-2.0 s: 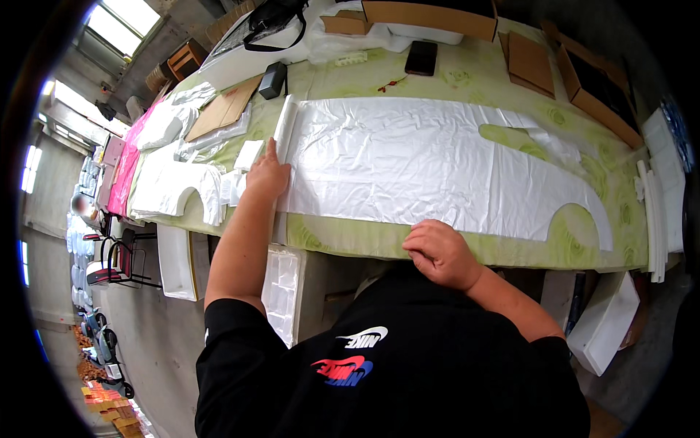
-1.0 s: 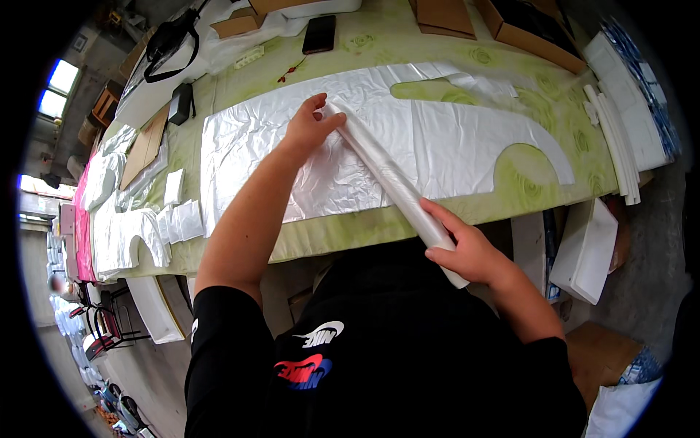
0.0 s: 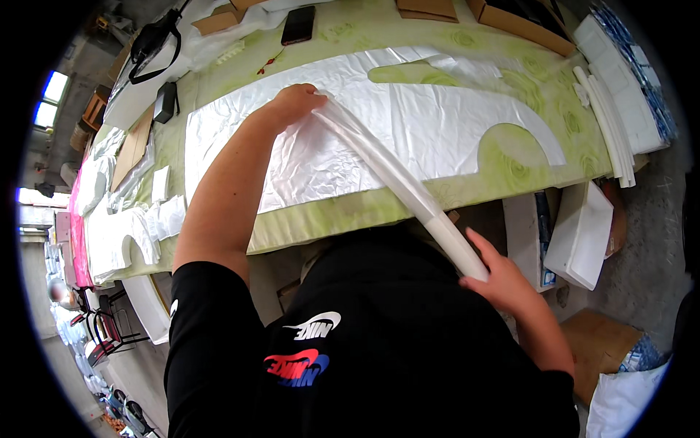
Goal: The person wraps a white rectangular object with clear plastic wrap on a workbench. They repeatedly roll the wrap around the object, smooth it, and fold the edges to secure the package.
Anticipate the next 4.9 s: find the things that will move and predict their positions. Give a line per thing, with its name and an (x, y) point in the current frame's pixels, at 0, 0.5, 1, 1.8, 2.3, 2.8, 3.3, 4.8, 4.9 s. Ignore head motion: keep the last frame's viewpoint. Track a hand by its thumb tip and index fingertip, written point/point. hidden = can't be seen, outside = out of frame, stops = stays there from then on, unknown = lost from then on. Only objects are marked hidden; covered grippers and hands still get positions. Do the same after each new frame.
white rolling tube: (440, 227) (483, 281) (434, 189) (418, 107) stops
thin white plastic apron: (377, 157) (372, 147) (381, 194) (370, 172) (368, 160) (356, 156) (395, 215) (367, 171) (368, 171)
left hand: (326, 101)/(316, 95) (332, 86)/(324, 73) (379, 237)/(399, 187) (371, 230)/(395, 211) (361, 200)/(348, 156) (364, 187)/(330, 138) (377, 214)/(380, 172) (381, 207)/(367, 152) (380, 207)/(364, 152)
right hand: (462, 284)/(469, 231) (501, 335)/(511, 310) (489, 247)/(496, 212) (405, 213)/(388, 185) (382, 179)/(387, 178) (377, 167)/(387, 165) (386, 210)/(378, 186) (370, 170)/(381, 163) (371, 171)/(382, 162)

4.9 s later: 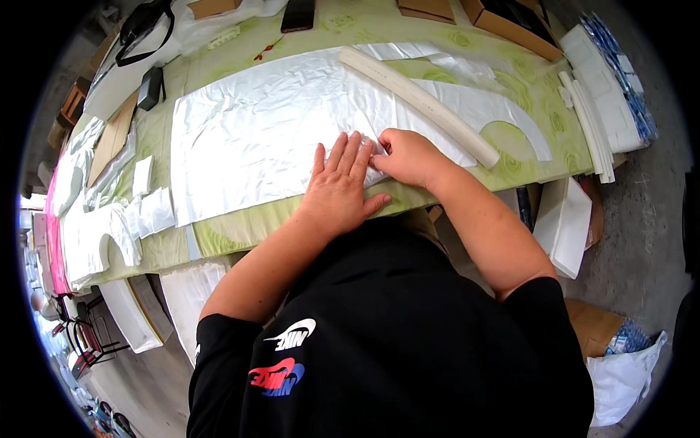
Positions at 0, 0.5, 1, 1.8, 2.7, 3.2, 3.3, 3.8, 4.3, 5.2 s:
thin white plastic apron: (370, 162) (370, 170) (378, 190) (376, 154) (346, 197) (320, 248) (313, 237) (204, 189) (144, 171) (142, 172)
left hand: (382, 198)/(368, 143) (375, 214)/(365, 159) (350, 208)/(370, 183) (358, 168)/(350, 159) (326, 243)/(331, 241) (311, 234)/(326, 229) (296, 222)/(312, 218) (201, 194)/(197, 175) (139, 178)/(138, 167) (269, 132)/(265, 99)
right hand: (373, 162)/(382, 154) (383, 190)/(384, 169) (402, 202)/(388, 189) (389, 167)/(400, 175) (365, 197)/(362, 168) (324, 227)/(314, 203) (324, 214)/(316, 196) (337, 196)/(333, 180) (339, 197)/(334, 187) (437, 179)/(436, 141)

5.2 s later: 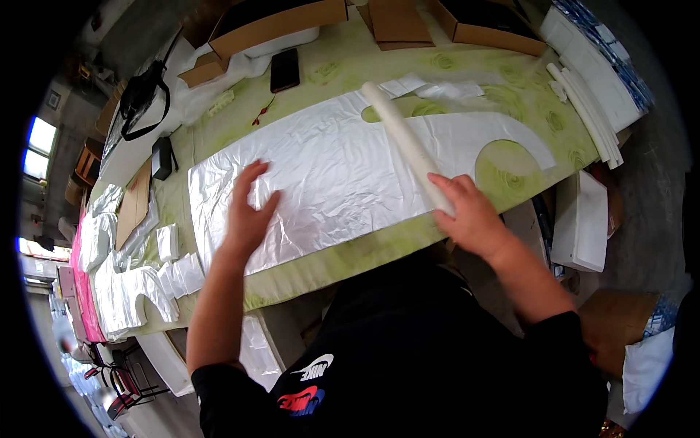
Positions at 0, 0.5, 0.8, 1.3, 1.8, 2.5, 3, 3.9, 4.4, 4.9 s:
white rolling tube: (411, 149) (398, 178) (417, 165) (417, 165) (417, 165) (417, 165) (417, 165) (377, 188) (381, 195) (358, 210)
thin white plastic apron: (339, 170) (339, 170) (339, 170) (329, 176) (328, 177) (336, 160) (307, 178) (307, 179) (309, 178) (303, 189)
left hand: (277, 197)/(266, 168) (378, 192)/(384, 171) (443, 188)/(438, 168) (438, 175)/(433, 171) (435, 172)/(430, 169) (454, 124)/(442, 118) (246, 159)/(240, 150) (360, 205)/(355, 164) (365, 202)/(360, 161) (376, 195)/(373, 180)
right hand: (440, 214)/(433, 177) (406, 246)/(402, 213) (443, 235)/(442, 223) (456, 233)/(455, 223) (472, 201)/(472, 189) (451, 164)/(438, 140) (467, 142)/(470, 118) (414, 264)/(396, 245) (412, 279)/(399, 250) (395, 259)/(388, 232)

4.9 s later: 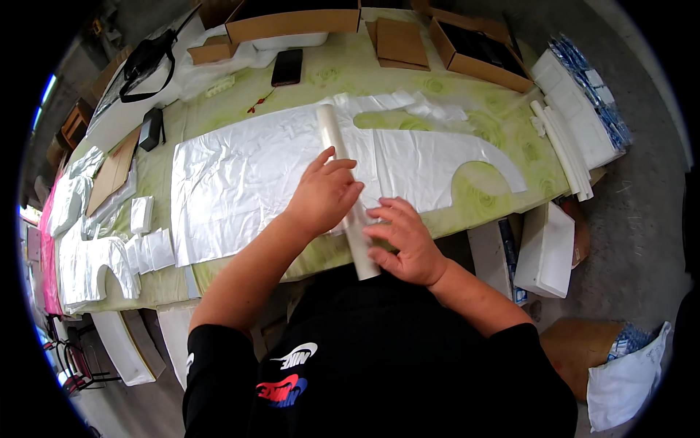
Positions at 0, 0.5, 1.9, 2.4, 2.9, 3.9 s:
white rolling tube: (350, 194) (294, 196) (216, 212) (189, 210) (173, 212) (313, 179)
thin white plastic apron: (287, 181) (255, 182) (229, 191) (198, 192) (179, 188) (297, 154)
left hand: (358, 195)/(357, 181) (309, 214)/(313, 187) (263, 249)/(255, 222) (230, 250)/(210, 217) (201, 233)/(164, 213) (324, 175)/(279, 151)
right hand: (370, 256)/(366, 229) (321, 151)/(328, 125) (298, 286)/(289, 281) (309, 279)/(302, 275) (316, 275)/(309, 271) (337, 237)/(330, 190)

